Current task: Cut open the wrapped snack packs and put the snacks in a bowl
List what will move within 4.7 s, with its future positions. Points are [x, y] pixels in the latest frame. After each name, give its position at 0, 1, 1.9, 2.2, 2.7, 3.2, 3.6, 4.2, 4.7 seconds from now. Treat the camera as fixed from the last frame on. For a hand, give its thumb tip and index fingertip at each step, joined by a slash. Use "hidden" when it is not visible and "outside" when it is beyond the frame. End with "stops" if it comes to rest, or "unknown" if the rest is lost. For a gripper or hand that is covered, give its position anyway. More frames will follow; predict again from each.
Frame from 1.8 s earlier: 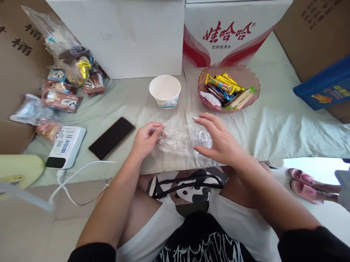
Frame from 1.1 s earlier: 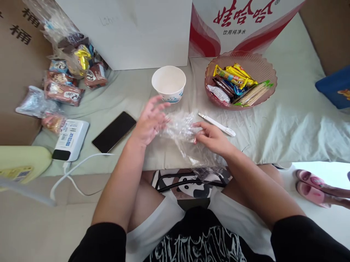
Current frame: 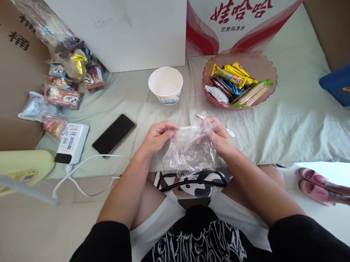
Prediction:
clear plastic wrap: [189, 148] [187, 134] [199, 130] [157, 92] [165, 91] [171, 91] stops
clear plastic wrap of yellow snack pack: [74, 64] [74, 64] [74, 64] [74, 64] [74, 64] [74, 64] [80, 62] [46, 76] [186, 123]
bunch of yellow snack bars: [79, 63] [79, 63] [79, 63] [79, 63] [79, 63] [79, 63] [81, 62] [48, 78] [186, 128]
left hand: [177, 131]/[178, 130] [181, 134]/[178, 130] [202, 129]/[200, 126] [153, 86]/[151, 91] [178, 98]/[181, 93] [109, 73]/[103, 72] [100, 71]/[81, 58] [54, 97]/[30, 82] [174, 130]/[169, 113]
right hand: [199, 128]/[202, 128] [194, 131]/[196, 129] [198, 132]/[203, 134] [202, 123]/[202, 126] [205, 119]/[203, 123] [194, 131]/[196, 135] [193, 135]/[195, 139] [192, 135]/[194, 138] [192, 134]/[195, 128]

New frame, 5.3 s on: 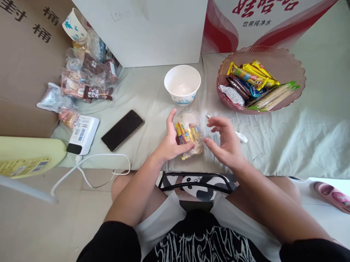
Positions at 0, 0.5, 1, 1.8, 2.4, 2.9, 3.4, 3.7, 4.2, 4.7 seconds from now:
clear plastic wrap of yellow snack pack: [189, 135] [192, 130] [181, 122] [189, 121] [187, 125] [189, 134] [189, 123] [188, 127] [188, 146] [184, 146]
bunch of yellow snack bars: [188, 137] [192, 131] [180, 123] [187, 121] [185, 125] [193, 137] [189, 124] [189, 125] [190, 131] [191, 132]
white utility knife: [229, 130] [229, 130] [225, 124] [200, 123] [217, 121] [226, 124] stops
left hand: [196, 146]/[177, 110] [196, 137]/[191, 126] [181, 121]/[179, 116] [187, 127]/[192, 127] [188, 130]/[173, 109] [173, 127]/[172, 125] [163, 123]/[156, 112] [169, 136]/[171, 138] [167, 140]/[165, 129] [175, 124]/[172, 128]
right hand: [202, 139]/[199, 122] [210, 134]/[201, 129] [221, 131]/[219, 132] [204, 133]/[201, 140] [223, 128]/[219, 125] [208, 139]/[203, 131] [234, 128]/[226, 122] [214, 138]/[209, 141] [215, 135]/[211, 126] [196, 146]/[189, 135]

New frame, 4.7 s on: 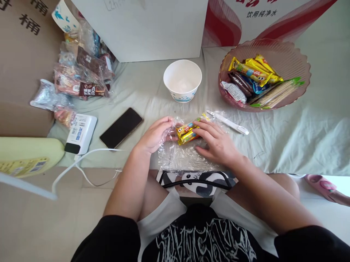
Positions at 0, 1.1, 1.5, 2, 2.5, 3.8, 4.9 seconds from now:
clear plastic wrap of yellow snack pack: [185, 146] [186, 141] [190, 145] [190, 136] [189, 133] [195, 132] [188, 142]
bunch of yellow snack bars: [191, 130] [211, 139] [201, 139] [279, 114] [258, 72] stops
left hand: [175, 122]/[172, 127] [179, 123]/[173, 125] [191, 131]/[182, 131] [180, 122]/[173, 123] [181, 121]/[177, 123] [164, 128]/[154, 108] [148, 126]/[145, 131]
right hand: [197, 144]/[190, 133] [201, 136]/[202, 134] [198, 138]/[195, 132] [245, 116]/[249, 99] [256, 71]/[267, 56] [243, 110]/[243, 108] [232, 119]/[232, 121]

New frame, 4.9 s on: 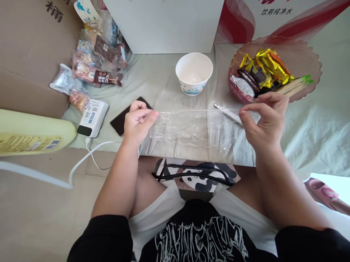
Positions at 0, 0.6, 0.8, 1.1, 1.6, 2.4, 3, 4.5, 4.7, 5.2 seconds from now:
clear plastic wrap of yellow snack pack: [194, 130] [202, 138] [193, 149] [188, 150] [204, 125] [207, 120] [202, 134] [196, 127] [201, 130] [202, 121]
left hand: [158, 112]/[154, 117] [171, 104]/[163, 118] [191, 120]/[179, 129] [197, 115]/[191, 126] [205, 122]/[203, 117] [199, 116]/[189, 102] [201, 120]/[198, 119] [193, 106]/[187, 109] [192, 108]/[186, 112] [194, 114]/[194, 101]
right hand: [239, 109]/[239, 112] [253, 111]/[249, 106] [210, 147]/[202, 129] [193, 152]/[198, 152] [210, 115]/[216, 119] [224, 109]/[227, 109] [211, 127]/[214, 118] [208, 134]/[214, 117] [220, 119]/[220, 113] [215, 122]/[225, 106]

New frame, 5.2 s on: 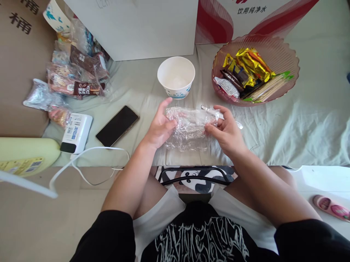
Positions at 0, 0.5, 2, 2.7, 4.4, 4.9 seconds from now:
wrapped pack of brown snacks: [86, 74] [86, 74] [86, 74] [86, 74] [93, 83] [82, 89]
left hand: [180, 123]/[180, 107] [187, 129]/[187, 122] [192, 126]/[190, 119] [169, 121]/[173, 119] unknown
right hand: [203, 126]/[212, 110] [203, 124]/[204, 124] [196, 129]/[202, 124] [175, 88]/[175, 87] [94, 100]/[93, 87] [86, 99]/[85, 92]

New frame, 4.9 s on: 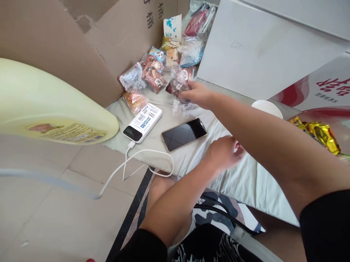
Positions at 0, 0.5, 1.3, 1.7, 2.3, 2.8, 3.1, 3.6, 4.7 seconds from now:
wrapped pack of brown snacks: [181, 87] [254, 141] [250, 155] [258, 157] [254, 159] [251, 154] [253, 153] [266, 163] [259, 159]
left hand: [242, 149]/[239, 154] [247, 131]/[253, 149] [239, 148]/[237, 154] [255, 161]/[258, 165] [248, 173]/[254, 167] [249, 159]/[248, 147] [254, 165]/[252, 136] [266, 177]/[260, 150] [260, 161]/[259, 159]
right hand: [180, 96]/[181, 91] [262, 145]/[249, 145] [254, 165]/[249, 162] [264, 179]/[255, 168] [263, 179]/[260, 180] [252, 158]/[263, 145] [255, 160]/[268, 142] [282, 174]/[267, 148] [269, 168]/[267, 158]

